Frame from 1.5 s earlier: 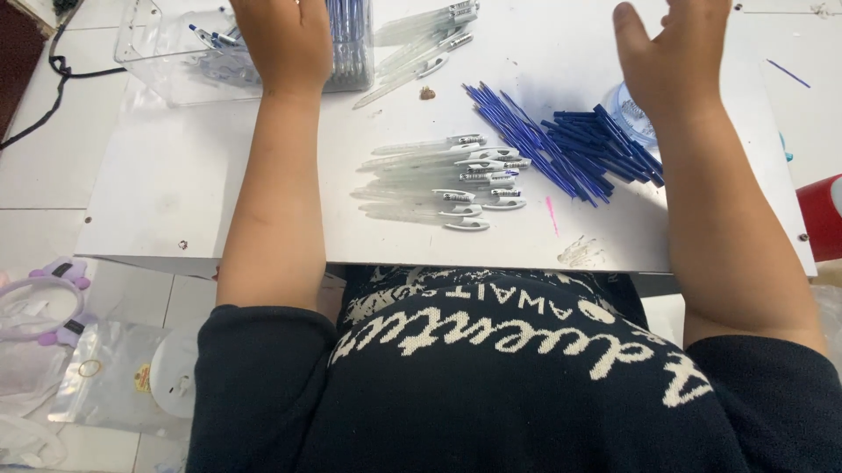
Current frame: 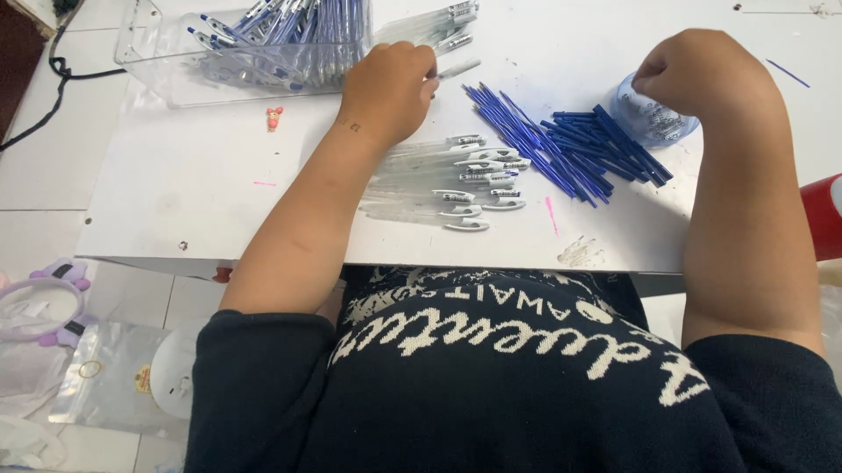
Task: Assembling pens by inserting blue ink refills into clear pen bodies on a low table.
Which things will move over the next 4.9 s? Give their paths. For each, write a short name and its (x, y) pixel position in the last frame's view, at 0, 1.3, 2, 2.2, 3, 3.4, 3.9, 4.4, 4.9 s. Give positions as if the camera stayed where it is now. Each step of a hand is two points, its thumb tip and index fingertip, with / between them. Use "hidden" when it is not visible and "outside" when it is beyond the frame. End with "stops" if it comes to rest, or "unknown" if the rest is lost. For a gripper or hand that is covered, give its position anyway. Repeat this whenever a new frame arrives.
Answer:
clear pen body with white clip: (438, 76) (472, 83) (483, 76) (465, 52) (455, 50) (456, 54) (474, 69) (458, 51) (475, 64)
thin blue ink refill: hidden hidden hidden hidden (554, 44) (556, 44) (527, 58) hidden hidden
dark blue pen plunger tube: hidden hidden hidden hidden hidden hidden hidden (565, 119) (547, 53)
left hand: (431, 82)/(424, 85) (465, 88)/(461, 90) (470, 83)/(471, 88) (449, 70)/(457, 58) (414, 76)/(448, 59) (415, 79)/(449, 61) (462, 75)/(465, 69) (455, 65)/(452, 57) (466, 75)/(471, 67)
right hand: (646, 84)/(638, 87) (545, 72)/(531, 64) (537, 72)/(521, 44) (514, 115)/(528, 109) (581, 48)/(573, 50) (584, 45)/(576, 49) (543, 61)/(550, 26) (551, 130)/(555, 126) (560, 57)/(547, 51)

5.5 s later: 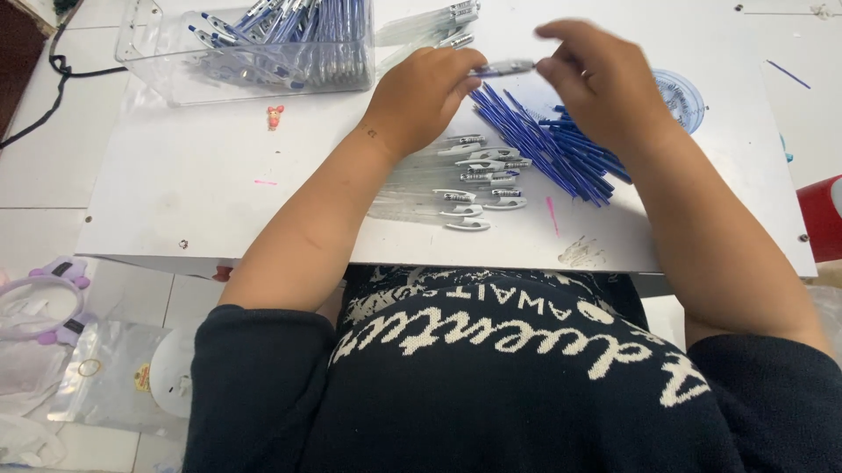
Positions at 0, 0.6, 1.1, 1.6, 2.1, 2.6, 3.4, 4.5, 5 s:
clear pen body with white clip: (438, 143) (438, 143) (438, 143) (438, 143) (437, 108) (445, 93) (462, 98) (472, 89) (474, 62)
small metal spring: hidden hidden hidden hidden hidden (619, 63) hidden (515, 83) hidden
left hand: (475, 81)/(482, 69) (478, 80)/(482, 74) outside (448, 118)/(437, 109) (431, 109)/(430, 110) (444, 97)/(443, 95) (457, 105)/(456, 100) (466, 95)/(469, 95) (462, 77)/(466, 65)
right hand: (543, 64)/(539, 36) (547, 58)/(543, 81) (622, 16)/(624, 12) (628, 16)/(630, 27) (633, 103)/(644, 99) (637, 66)/(632, 73) (543, 102)/(538, 94) (522, 87)/(516, 78) (507, 123)/(519, 111)

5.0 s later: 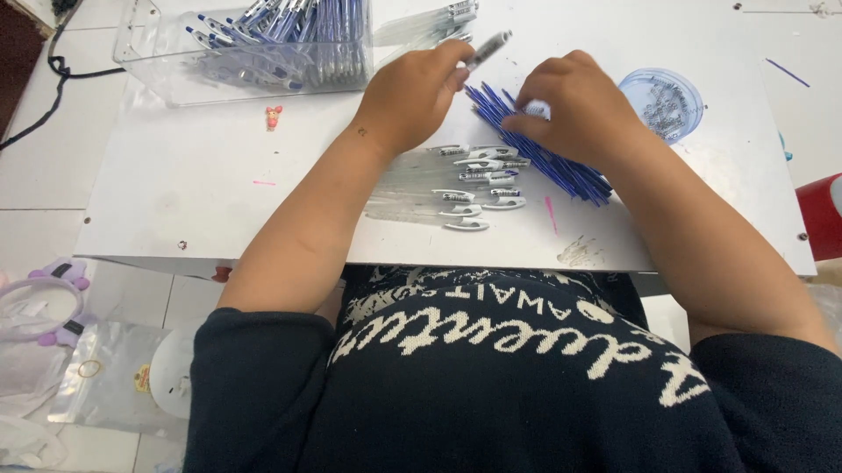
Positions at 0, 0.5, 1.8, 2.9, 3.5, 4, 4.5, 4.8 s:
clear pen body with white clip: (472, 60) (468, 61) (481, 86) (479, 77) (483, 75) (483, 73) hidden hidden
left hand: (460, 76)/(465, 64) (456, 73)/(459, 63) (462, 93)/(472, 89) (472, 87)/(478, 76) (474, 85)/(477, 79) (470, 77)/(470, 72) outside/(330, 27) outside
right hand: (506, 122)/(518, 110) (518, 94)/(524, 101) (500, 112)/(507, 39) (540, 77)/(541, 71) (533, 77)/(528, 43) (538, 66)/(531, 67) (579, 36)/outside (580, 37)/(585, 13)

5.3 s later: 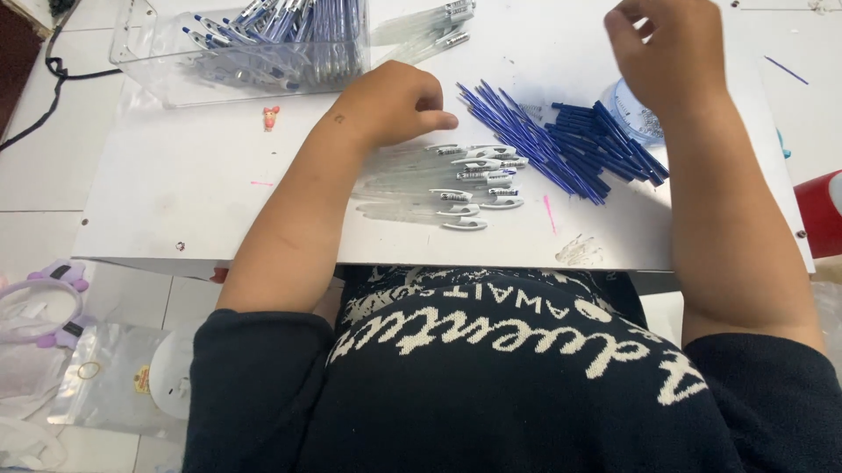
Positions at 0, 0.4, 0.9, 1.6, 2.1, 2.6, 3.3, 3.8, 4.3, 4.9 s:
clear pen body with white clip: (410, 154) (433, 135) (424, 115) (477, 83) (481, 94) (472, 86) (465, 85) (455, 54) stops
left hand: (451, 123)/(428, 122) (440, 140)/(431, 133) (444, 122)/(433, 118) (475, 88)/(484, 79) (480, 103)/(496, 85) (474, 89)/(476, 83) (469, 96)/(476, 82) (425, 74)/(461, 56) (435, 69)/(462, 57) (449, 73)/(464, 55)
right hand: (613, 15)/(612, 20) (622, 59)/(633, 62) (637, 89)/(633, 94) (528, 78)/(523, 77) (518, 85)/(509, 76) (522, 115)/(527, 114) (529, 110)/(535, 118) (569, 43)/(559, 47) (575, 37)/(565, 40) (576, 27)/(565, 34)

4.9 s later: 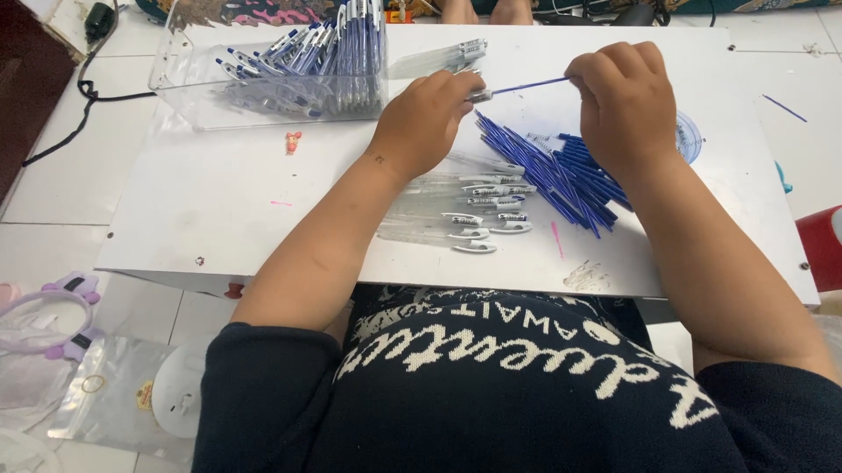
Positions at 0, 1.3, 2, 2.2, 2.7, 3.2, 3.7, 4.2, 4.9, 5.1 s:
clear pen body with white clip: (474, 97) (487, 113) (492, 114) (495, 118) (429, 40) hidden hidden hidden hidden hidden
left hand: (465, 107)/(479, 92) (486, 121)/(497, 108) (490, 122)/(502, 105) (492, 126)/(503, 110) (438, 50)/(436, 31) outside outside outside (326, 9)/outside (423, 86)/(422, 70)
right hand: (581, 70)/(571, 76) (541, 107)/(537, 109) (533, 115)/(536, 92) (535, 115)/(533, 110) (578, 68)/(597, 28) (628, 53)/outside (616, 58)/(636, 0) (627, 53)/outside (609, 65)/(621, 32) (598, 74)/(600, 63)

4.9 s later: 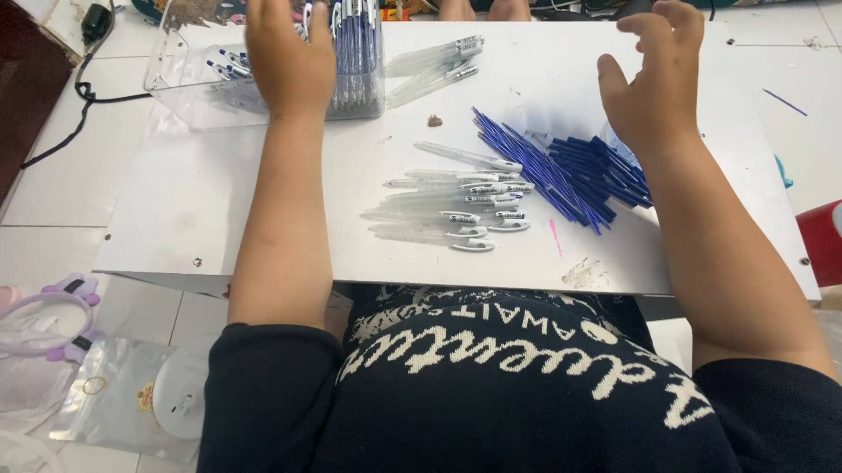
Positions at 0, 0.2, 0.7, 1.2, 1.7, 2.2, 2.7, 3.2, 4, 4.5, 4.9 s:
clear pen body with white clip: (468, 156) (468, 156) (469, 160) (473, 128) (476, 119) (478, 123) (484, 118) (487, 121) (498, 101) (485, 76) (486, 82)
small metal spring: hidden hidden hidden hidden hidden hidden (621, 117) (556, 97) (552, 89) hidden hidden
left hand: (320, 6)/outside (419, 84)/(418, 67) (450, 158)/(456, 151) (445, 132)/(448, 142) (449, 126)/(451, 135) (450, 131)/(452, 139) (455, 125)/(460, 132) (457, 127)/(464, 134) (469, 110)/(484, 105) (461, 102)/(460, 96) (460, 100)/(461, 98)
right hand: (607, 60)/(618, 26) (595, 70)/(598, 58) (614, 82)/(615, 76) (641, 147)/(666, 151) (629, 124)/(643, 132) (634, 130)/(636, 137) (632, 114)/(632, 123) (574, 99)/(564, 96) (562, 91)/(549, 83) (522, 160)/(524, 154) (518, 156)/(517, 152)

